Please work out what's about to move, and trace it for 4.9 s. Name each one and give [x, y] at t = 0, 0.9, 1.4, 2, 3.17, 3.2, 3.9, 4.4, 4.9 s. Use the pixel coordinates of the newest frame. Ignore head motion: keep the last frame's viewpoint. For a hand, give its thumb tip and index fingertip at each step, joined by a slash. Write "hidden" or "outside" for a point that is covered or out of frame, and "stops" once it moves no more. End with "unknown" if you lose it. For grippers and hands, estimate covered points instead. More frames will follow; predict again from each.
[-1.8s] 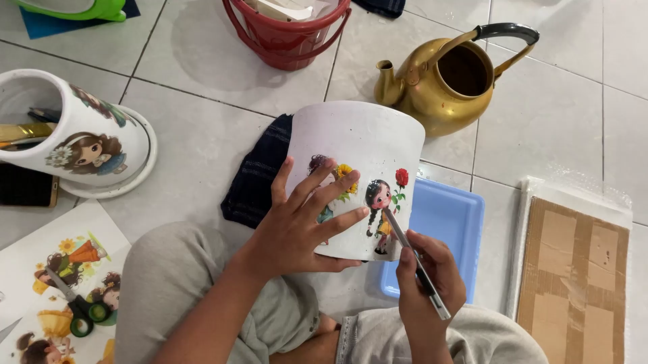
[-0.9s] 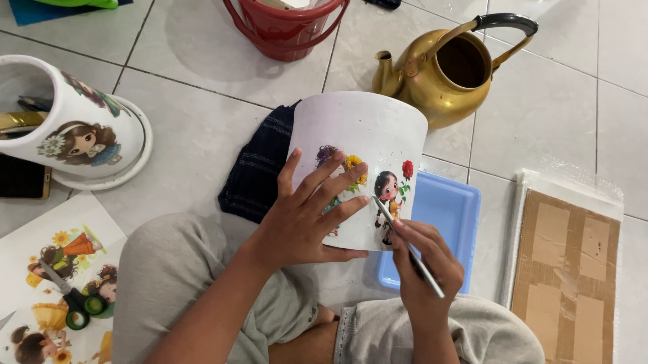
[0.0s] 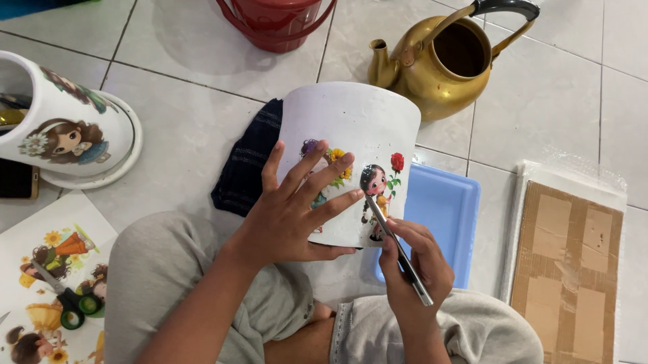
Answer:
silver and black craft knife: [399, 251] [390, 256] [391, 264] [378, 266] [360, 280] [360, 280] [366, 285] [371, 285] [371, 294]
left hand: [361, 253]/[360, 192] [363, 253]/[364, 195] [359, 257]/[361, 203] [368, 251]/[369, 195] [363, 253]/[362, 195] [363, 253]/[362, 195] [357, 253]/[358, 194] [355, 255]/[355, 194] [356, 250]/[353, 222]
right hand: [388, 238]/[391, 227] [380, 245]/[382, 233] [381, 253]/[382, 241] [369, 255]/[374, 247] [356, 261]/[356, 256] [356, 261]/[356, 256] [360, 272]/[358, 265] [364, 274]/[363, 268] [363, 282]/[363, 278]

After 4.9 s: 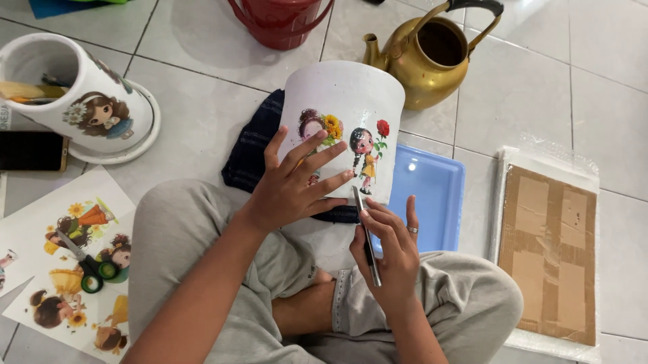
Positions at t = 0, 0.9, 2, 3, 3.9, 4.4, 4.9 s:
silver and black craft knife: [367, 236] [371, 197] [380, 226] [412, 219] [394, 176] [404, 159] [396, 162]
left hand: [353, 201]/[350, 174] [351, 195]/[339, 154] [354, 195]/[343, 172] [348, 198]/[359, 162] [353, 198]/[348, 164] [362, 183]/[352, 123] [362, 181]/[350, 119]
right hand: [360, 228]/[360, 219] [363, 190]/[363, 174] [371, 215]/[370, 205] [408, 208]/[410, 198] [386, 173]/[387, 163] [397, 152]/[397, 145] [387, 157]/[389, 147]

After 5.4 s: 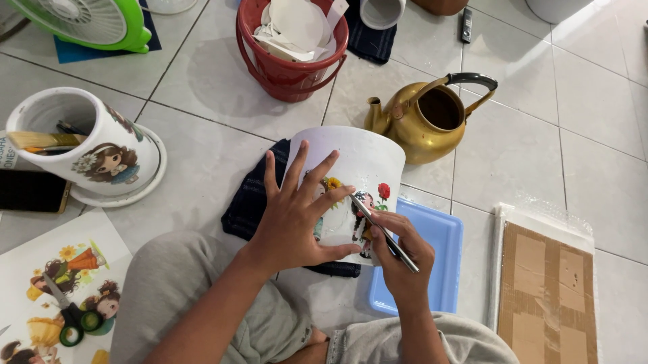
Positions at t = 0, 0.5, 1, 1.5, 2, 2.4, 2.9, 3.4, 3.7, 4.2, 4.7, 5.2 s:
white pot with two girl stickers: [343, 193] [344, 193] [344, 192] [341, 194] [339, 206] [338, 204] [341, 202] stops
silver and black craft knife: [385, 234] [385, 240] [382, 243] [388, 262] [418, 267] [415, 276] [423, 277] [435, 264] [434, 250] [430, 240] [421, 252] [407, 300]
left hand: [362, 250]/[354, 192] [362, 248]/[352, 192] [361, 249]/[352, 191] [348, 237]/[352, 213] [332, 290]/[337, 284] [320, 270]/[331, 273] [313, 270]/[304, 273] [325, 180]/[322, 184] [327, 18]/[314, 21] outside [363, 285]/[382, 230] [360, 266]/[369, 257]
right hand: [375, 229]/[373, 218] [375, 234]/[373, 226] [371, 237]/[370, 228] [379, 253]/[378, 249] [416, 258]/[416, 250] [410, 267]/[409, 258] [421, 267]/[417, 259] [432, 255]/[425, 245] [432, 237]/[425, 231] [434, 236]/[427, 227] [414, 239]/[411, 232] [399, 289]/[402, 275]

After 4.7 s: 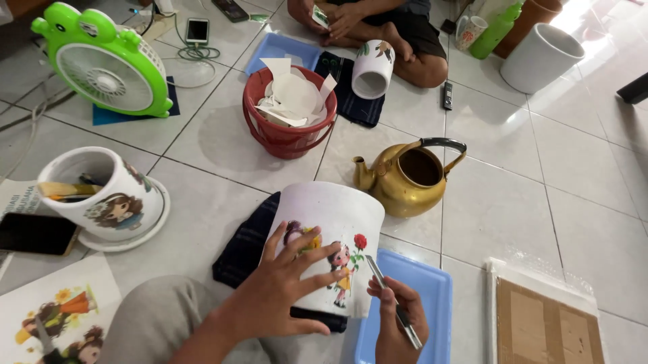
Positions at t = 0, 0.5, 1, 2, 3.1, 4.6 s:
silver and black craft knife: [394, 301] [377, 352] [363, 346] [378, 341] [371, 351] [347, 348]
left hand: [331, 332]/[348, 276] [329, 312]/[335, 302] [322, 305]/[320, 309] [326, 303]/[319, 306] [331, 300]/[338, 300] [317, 306]/[326, 307]
right hand: [386, 288]/[385, 281] [369, 339]/[373, 324] [356, 336]/[358, 320] [374, 329]/[376, 316] [368, 339]/[363, 329] [337, 341]/[344, 311]

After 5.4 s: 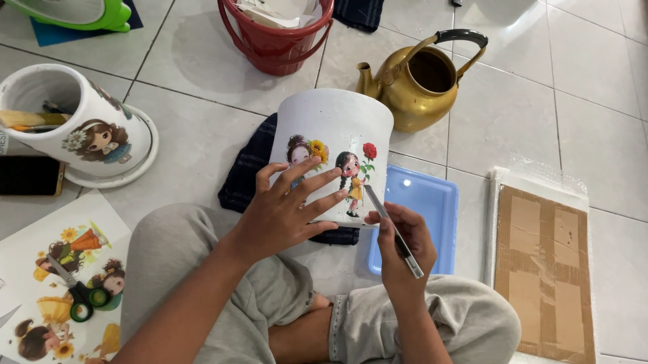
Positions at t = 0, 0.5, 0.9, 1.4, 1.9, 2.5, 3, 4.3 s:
silver and black craft knife: [393, 232] [376, 232] [378, 228] [374, 228] [364, 233] [378, 237] [368, 232] [356, 241]
left hand: [341, 220]/[343, 192] [343, 228]/[345, 182] [344, 236]/[353, 172] [346, 230]/[352, 174] [345, 225]/[356, 173] [344, 228]/[355, 178] [348, 227]/[353, 177] [349, 231]/[355, 180]
right hand: [383, 220]/[387, 208] [368, 221]/[370, 210] [370, 218]/[369, 206] [366, 219]/[367, 206] [358, 224]/[360, 212] [375, 228]/[379, 213] [363, 222]/[365, 209] [351, 230]/[354, 220]

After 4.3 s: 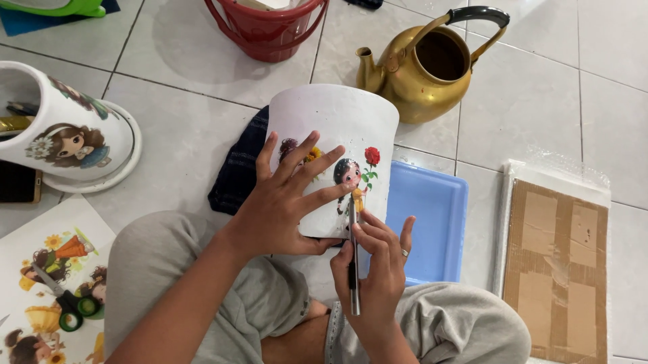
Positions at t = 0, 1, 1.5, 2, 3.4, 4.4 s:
silver and black craft knife: [353, 257] [343, 267] [339, 271] [340, 270] [382, 248] [377, 250]
left hand: [346, 242]/[353, 187] [346, 241]/[349, 187] [345, 243]/[351, 186] [339, 236]/[333, 208] [332, 235]/[320, 212] [334, 231]/[331, 205]
right hand: [349, 243]/[352, 234] [343, 252]/[343, 246] [337, 254]/[338, 250] [333, 258]/[335, 245] [368, 246]/[362, 231] [363, 247]/[360, 231]

